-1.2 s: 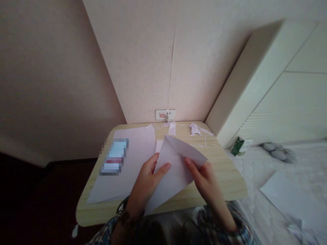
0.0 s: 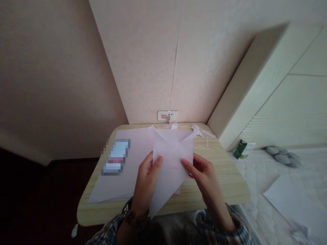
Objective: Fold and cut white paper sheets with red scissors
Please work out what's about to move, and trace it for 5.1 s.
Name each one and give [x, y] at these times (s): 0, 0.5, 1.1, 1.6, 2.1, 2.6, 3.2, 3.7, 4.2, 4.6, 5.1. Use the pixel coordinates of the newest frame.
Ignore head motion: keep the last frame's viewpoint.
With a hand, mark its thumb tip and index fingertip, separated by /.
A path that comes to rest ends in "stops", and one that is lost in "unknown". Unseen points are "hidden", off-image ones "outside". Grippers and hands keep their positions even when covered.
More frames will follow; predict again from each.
creased white paper sheet: [171, 163] [177, 165] [180, 168] [169, 158] [160, 153] [162, 150] [168, 173] [167, 174] [170, 172] [178, 168] [166, 146]
left hand: [164, 154]/[166, 153] [176, 166]/[170, 155] [182, 185]/[172, 158] [171, 167]/[157, 148] [164, 158]/[146, 141] [163, 156]/[145, 140] [152, 180]/[167, 163] [178, 204]/[182, 178] [179, 190]/[178, 169] [173, 173]/[169, 155] [163, 127]/[167, 129]
right hand: [180, 160]/[179, 162] [186, 156]/[186, 161] [189, 155]/[188, 160] [196, 155]/[191, 148] [187, 168]/[178, 156] [176, 175]/[160, 165] [189, 176]/[181, 178] [190, 179]/[183, 181] [200, 169]/[195, 156] [188, 162]/[193, 146] [185, 120]/[185, 97]

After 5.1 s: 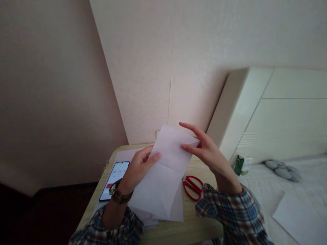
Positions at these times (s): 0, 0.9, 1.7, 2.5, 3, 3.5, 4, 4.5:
creased white paper sheet: [166, 169] [163, 178] [167, 179] [167, 186] [173, 180] [173, 178] [172, 179] [170, 179]
left hand: [163, 151]/[166, 152] [144, 162]/[151, 153] [161, 155]/[168, 153] [169, 167]/[169, 162] [169, 168]/[168, 169] [169, 166]/[168, 170] [168, 166]/[168, 168] [163, 163]/[163, 167]
right hand: [181, 144]/[179, 124] [175, 171]/[163, 150] [178, 154]/[178, 143] [171, 164]/[174, 169] [178, 160]/[186, 167] [179, 159]/[189, 166] [177, 161]/[189, 167] [178, 164]/[181, 167]

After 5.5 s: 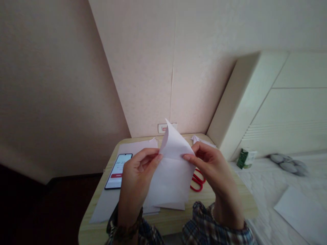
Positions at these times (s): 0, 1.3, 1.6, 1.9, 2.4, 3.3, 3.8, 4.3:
creased white paper sheet: [172, 168] [180, 174] [180, 174] [181, 171] [178, 172] [182, 176] [182, 178] [181, 178]
left hand: [163, 155]/[163, 154] [174, 164]/[176, 159] [173, 163]/[176, 160] [175, 164]/[177, 159] [172, 161]/[174, 164] [174, 165]/[177, 168] [174, 169]/[177, 172] [174, 170]/[176, 174]
right hand: [182, 155]/[191, 162] [182, 153]/[184, 156] [181, 154]/[187, 157] [181, 154]/[188, 157] [182, 153]/[186, 154] [190, 145]/[188, 150] [195, 143]/[191, 150] [196, 143]/[195, 147]

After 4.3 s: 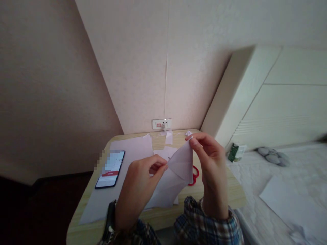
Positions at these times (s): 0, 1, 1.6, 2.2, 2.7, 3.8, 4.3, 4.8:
creased white paper sheet: [174, 174] [165, 167] [161, 165] [161, 167] [165, 174] [168, 176] [168, 167] [169, 156]
left hand: [167, 166]/[169, 169] [157, 156]/[152, 155] [159, 157]/[155, 155] [157, 156]/[154, 153] [163, 160]/[161, 161] [164, 161]/[169, 160] [161, 160]/[167, 162] [147, 156]/[161, 154]
right hand: [190, 138]/[189, 142] [170, 153]/[172, 159] [169, 155]/[173, 160] [171, 150]/[177, 159] [173, 146]/[177, 157] [176, 146]/[181, 154] [180, 144]/[184, 152] [179, 142]/[177, 161]

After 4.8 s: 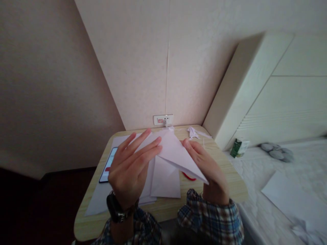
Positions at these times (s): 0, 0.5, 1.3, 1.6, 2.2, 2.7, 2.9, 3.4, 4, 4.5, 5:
creased white paper sheet: [171, 151] [166, 138] [164, 152] [162, 152] [164, 154] [165, 153] [162, 155] [174, 159] [169, 151] [167, 153] [178, 143]
left hand: [148, 152]/[163, 149] [156, 155]/[168, 153] [157, 148]/[160, 150] [159, 149]/[162, 155] [146, 147]/[149, 150] [171, 147]/[175, 148] [171, 146]/[174, 149] [161, 153]/[164, 158] [144, 149]/[145, 152] [146, 145]/[146, 147] [161, 152]/[163, 145]
right hand: [181, 136]/[179, 157] [181, 139]/[181, 147] [177, 145]/[173, 151] [168, 148]/[165, 150] [202, 137]/[202, 140] [182, 142]/[184, 146] [175, 145]/[178, 150] [210, 136]/[210, 140] [202, 134]/[204, 133] [186, 139]/[186, 139] [189, 141]/[187, 134]

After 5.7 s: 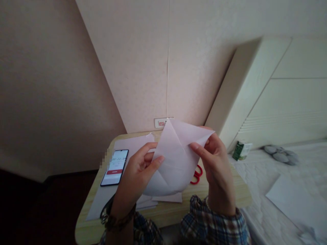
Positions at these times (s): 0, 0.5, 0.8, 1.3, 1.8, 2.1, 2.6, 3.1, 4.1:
creased white paper sheet: [175, 157] [173, 155] [169, 152] [164, 148] [163, 145] [156, 142] [165, 144] [175, 139] [166, 166]
left hand: [167, 158]/[164, 151] [161, 151]/[160, 143] [155, 146]/[155, 141] [153, 146]/[157, 142] [162, 155]/[147, 134] [155, 147]/[138, 128] [158, 155]/[148, 130] [146, 149]/[142, 129] [161, 149]/[162, 149]
right hand: [189, 143]/[194, 132] [184, 149]/[185, 137] [181, 147]/[179, 141] [181, 148]/[181, 137] [168, 155]/[175, 134] [180, 148]/[177, 132] [180, 161]/[166, 158] [185, 146]/[182, 157] [178, 142]/[175, 145]

